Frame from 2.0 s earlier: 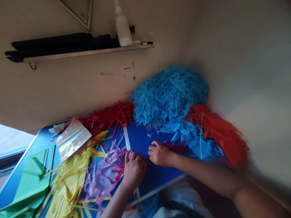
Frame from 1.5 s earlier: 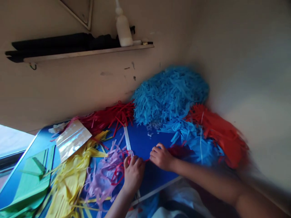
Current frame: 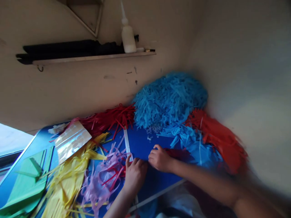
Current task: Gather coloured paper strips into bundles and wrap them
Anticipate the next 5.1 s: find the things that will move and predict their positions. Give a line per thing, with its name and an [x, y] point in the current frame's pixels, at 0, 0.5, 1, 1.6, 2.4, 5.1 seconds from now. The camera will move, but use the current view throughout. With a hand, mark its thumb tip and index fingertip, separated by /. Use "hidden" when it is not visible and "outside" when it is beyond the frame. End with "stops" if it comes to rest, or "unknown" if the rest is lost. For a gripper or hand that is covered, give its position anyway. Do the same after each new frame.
crimson fringed paper bundle: [148, 162] [153, 180] [150, 194] [137, 196] [138, 197] [156, 187]
thin white ribbon: [200, 140] [200, 140] [200, 140] [200, 140] [200, 140] [154, 161]
left hand: [144, 163]/[146, 167] [140, 176]/[147, 172] [143, 176]/[146, 173] [133, 164]/[134, 168] [141, 170]/[144, 170] [156, 168]/[156, 172]
right hand: [149, 161]/[151, 163] [147, 171]/[148, 173] [144, 169]/[145, 170] [150, 144]/[149, 145] [146, 167]/[145, 167] [151, 158]/[150, 161]

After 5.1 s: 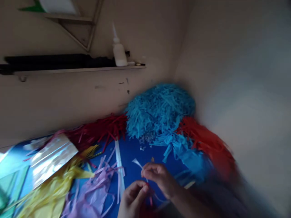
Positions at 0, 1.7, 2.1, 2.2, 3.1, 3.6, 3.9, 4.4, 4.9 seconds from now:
crimson fringed paper bundle: [148, 207] outside outside stops
lilac fringed paper bundle: [93, 195] [93, 195] [87, 198] [96, 195] [127, 182] [124, 181] [125, 179] [138, 181] [131, 184]
thin white ribbon: [146, 176] hidden [200, 151] stops
left hand: [147, 185]/[148, 189] [142, 215]/outside [95, 211]/[100, 208] [101, 208]/[105, 205] [127, 201]/[131, 194] [119, 194]/[125, 187] [112, 199]/[120, 189] [129, 196]/[138, 187] [104, 214]/[109, 192]

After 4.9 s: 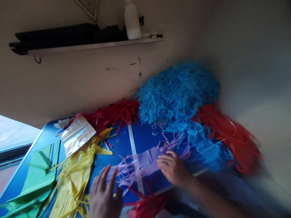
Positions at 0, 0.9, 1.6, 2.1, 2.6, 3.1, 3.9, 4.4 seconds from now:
lilac fringed paper bundle: [146, 163] [150, 159] [149, 159] [150, 157] [150, 156] [149, 156] [146, 156] [150, 156]
left hand: [124, 182]/[127, 166] [141, 159]/[141, 164] [144, 169]/[148, 166] [141, 164]/[146, 161] [141, 157]/[141, 163] [140, 155]/[140, 155] [143, 159]/[145, 160] [142, 159]/[141, 161]
right hand: [161, 165]/[157, 166] [155, 153]/[159, 156] [159, 164]/[155, 162] [158, 157]/[157, 158] [158, 152]/[160, 154] [159, 150]/[159, 149] [152, 156]/[153, 155] [159, 151]/[162, 152]

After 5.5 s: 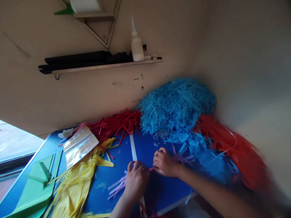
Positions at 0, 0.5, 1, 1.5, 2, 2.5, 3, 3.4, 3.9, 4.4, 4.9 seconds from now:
lilac fringed paper bundle: [151, 169] [154, 169] [154, 168] [153, 166] [162, 191] [161, 198] [154, 195] [151, 200] [154, 196] [154, 196] [154, 192]
left hand: [147, 170]/[149, 172] [143, 174]/[146, 176] [145, 170]/[147, 172] [149, 169]/[152, 173] [151, 177]/[155, 178] [154, 181]/[154, 178] [142, 176]/[141, 173] [146, 171]/[144, 173] [153, 171]/[153, 174] [154, 175]/[155, 177] [153, 179]/[155, 179]
right hand: [153, 167]/[155, 167] [161, 165]/[163, 166] [163, 163]/[165, 164] [154, 167]/[156, 170] [156, 178]/[157, 179] [155, 172]/[157, 175] [156, 153]/[155, 155] [165, 146]/[164, 148] [158, 168]/[157, 168] [157, 171]/[159, 168] [158, 174]/[157, 171]

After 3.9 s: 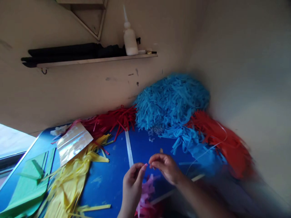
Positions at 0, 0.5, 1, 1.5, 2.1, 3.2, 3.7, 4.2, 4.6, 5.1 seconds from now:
lilac fringed paper bundle: [146, 189] [147, 189] [147, 186] [148, 187] [148, 177] hidden hidden hidden [148, 200] [146, 195]
thin white ribbon: [213, 147] [213, 147] [213, 147] [213, 147] [213, 147] [204, 149] [206, 146] [182, 164] [153, 172] [175, 163]
left hand: [146, 166]/[146, 169] [147, 170]/[148, 171] [146, 173]/[148, 173] [148, 172]/[151, 170] [154, 170]/[156, 170] unknown
right hand: [151, 163]/[150, 163] [150, 166]/[152, 162] [151, 168]/[150, 166] [152, 168]/[151, 170] [156, 167]/[155, 170] [207, 124]/[205, 124] [223, 120]/[222, 123] [154, 158]/[154, 160] [150, 151]/[152, 153] [143, 168]/[143, 173]

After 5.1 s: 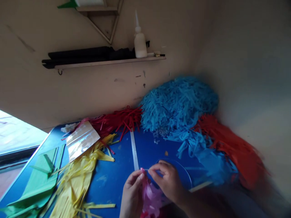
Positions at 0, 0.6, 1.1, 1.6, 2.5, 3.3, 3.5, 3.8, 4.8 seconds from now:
lilac fringed paper bundle: [151, 197] [151, 195] outside [145, 210] stops
yellow fringed paper sheet: [80, 176] [80, 176] [80, 176] [64, 190] [64, 176] [63, 182] [62, 184] [43, 187] [74, 148]
left hand: [144, 174]/[142, 171] [151, 181]/[143, 179] outside [81, 185]/[90, 174] [87, 174]/[88, 179] [75, 186]/[74, 184] [70, 195]/[70, 186] [16, 187]/[19, 192] [64, 152]/[72, 145]

